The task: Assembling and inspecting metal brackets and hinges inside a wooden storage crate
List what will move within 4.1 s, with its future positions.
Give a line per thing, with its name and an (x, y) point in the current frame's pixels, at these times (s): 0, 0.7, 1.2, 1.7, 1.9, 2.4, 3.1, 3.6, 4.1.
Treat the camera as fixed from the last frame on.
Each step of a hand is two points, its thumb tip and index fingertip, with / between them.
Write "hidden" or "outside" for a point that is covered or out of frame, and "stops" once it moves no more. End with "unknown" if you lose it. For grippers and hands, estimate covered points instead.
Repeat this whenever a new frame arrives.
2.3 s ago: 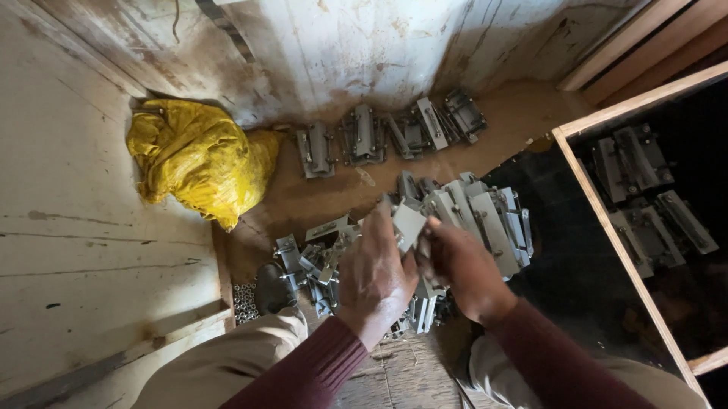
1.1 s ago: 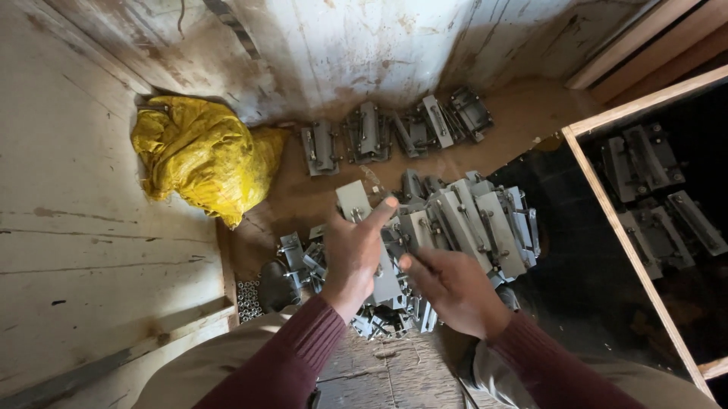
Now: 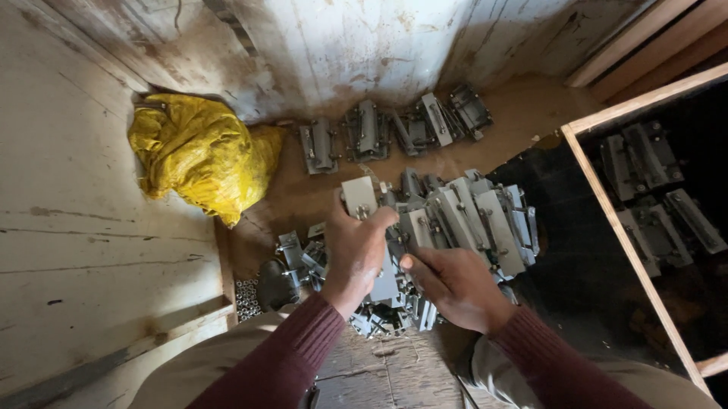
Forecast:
gray metal bracket with bolts: (371, 239) (371, 237) (371, 234) (372, 237) (378, 257) (372, 348) (381, 313) (380, 306) (377, 307)
small dark spanner: (399, 250) (402, 250) (415, 264) (413, 260) (411, 248) (437, 250) (431, 256) (426, 258) (438, 250)
left hand: (387, 211)/(371, 206) (393, 218)/(373, 201) (399, 215)/(377, 186) (401, 214)/(374, 189) (403, 228)/(371, 203) (374, 319)/(347, 333) (374, 308)/(378, 311) (391, 305)/(375, 311) (460, 394)/(454, 380)
right hand: (409, 266)/(412, 281) (409, 266)/(418, 289) (407, 268)/(413, 281) (402, 266)/(418, 286) (410, 265)/(421, 281) (424, 251)/(424, 255) (416, 264)/(415, 259) (412, 264)/(414, 262) (421, 259)/(420, 256)

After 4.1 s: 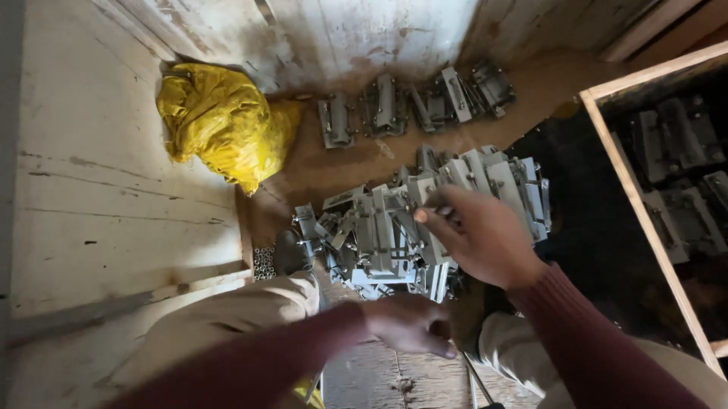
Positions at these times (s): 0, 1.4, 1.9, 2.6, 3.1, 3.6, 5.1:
gray metal bracket with bolts: (338, 118) (338, 108) (347, 113) (364, 113) (398, 208) stops
small dark spanner: (440, 211) hidden hidden (414, 224) (445, 170) (440, 172) (438, 175)
left hand: (455, 351)/(451, 341) (351, 122)/(348, 132) (360, 114)/(352, 117) (380, 102)/(337, 87) (388, 185)/(417, 189) (406, 183)/(405, 173) (413, 171)/(423, 179)

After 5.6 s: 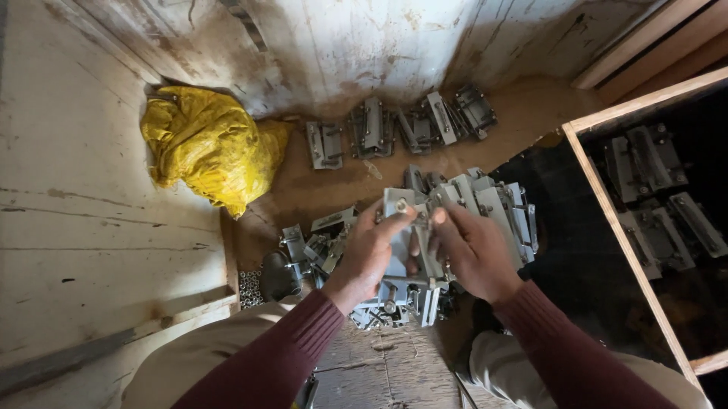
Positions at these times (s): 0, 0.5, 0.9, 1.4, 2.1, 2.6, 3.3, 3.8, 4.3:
gray metal bracket with bolts: (397, 247) (376, 235) (373, 233) (377, 236) (378, 237) (379, 227) (394, 220) stops
small dark spanner: (437, 212) (422, 251) (424, 246) (419, 253) (422, 246) (425, 219) (425, 229) (425, 234) (421, 234)
left hand: (413, 212)/(420, 219) (376, 189)/(384, 201) (372, 185)/(385, 199) (380, 190)/(390, 205) (377, 190)/(386, 204) (399, 209)/(384, 204) (397, 235)/(384, 207) stops
right hand: (440, 212)/(430, 237) (418, 236)/(422, 265) (406, 261)/(412, 252) (414, 239)/(420, 266) (406, 261)/(413, 260) (418, 226)/(430, 212) (429, 203)/(423, 237) (431, 196)/(419, 225) (421, 205)/(414, 238)

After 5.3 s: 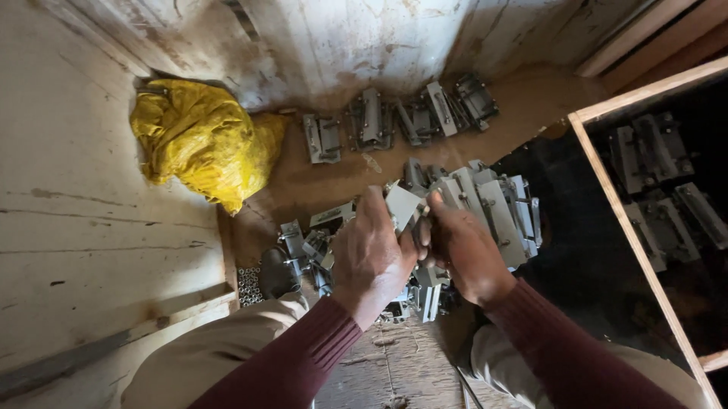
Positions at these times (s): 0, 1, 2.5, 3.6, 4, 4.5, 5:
gray metal bracket with bolts: (400, 216) (361, 222) (363, 226) (360, 225) (381, 226) (331, 179) (350, 148)
small dark spanner: (423, 228) (395, 240) (396, 239) (398, 241) (436, 220) (434, 225) (424, 228)
left hand: (417, 228)/(387, 200) (375, 210)/(345, 198) (376, 217)/(349, 203) (381, 206)/(357, 204) (385, 185)/(395, 200) (353, 152)/(335, 153) (364, 130)/(356, 126)
right hand: (434, 190)/(420, 241) (399, 258)/(411, 271) (398, 256)/(404, 276) (396, 253)/(400, 278) (448, 194)/(418, 230) (446, 193)/(417, 230) (425, 214)/(408, 239)

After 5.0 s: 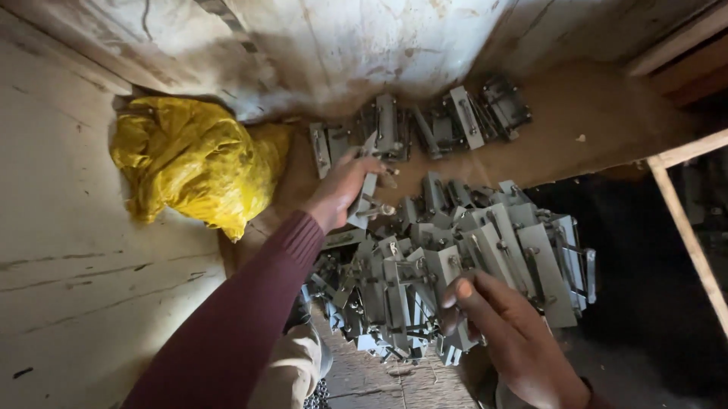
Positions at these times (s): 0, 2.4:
gray metal bracket with bolts: (366, 182) (312, 142)
left hand: (384, 166)/(372, 152) (336, 152)/(328, 156)
right hand: (462, 283)/(438, 307) (424, 351)/(426, 349)

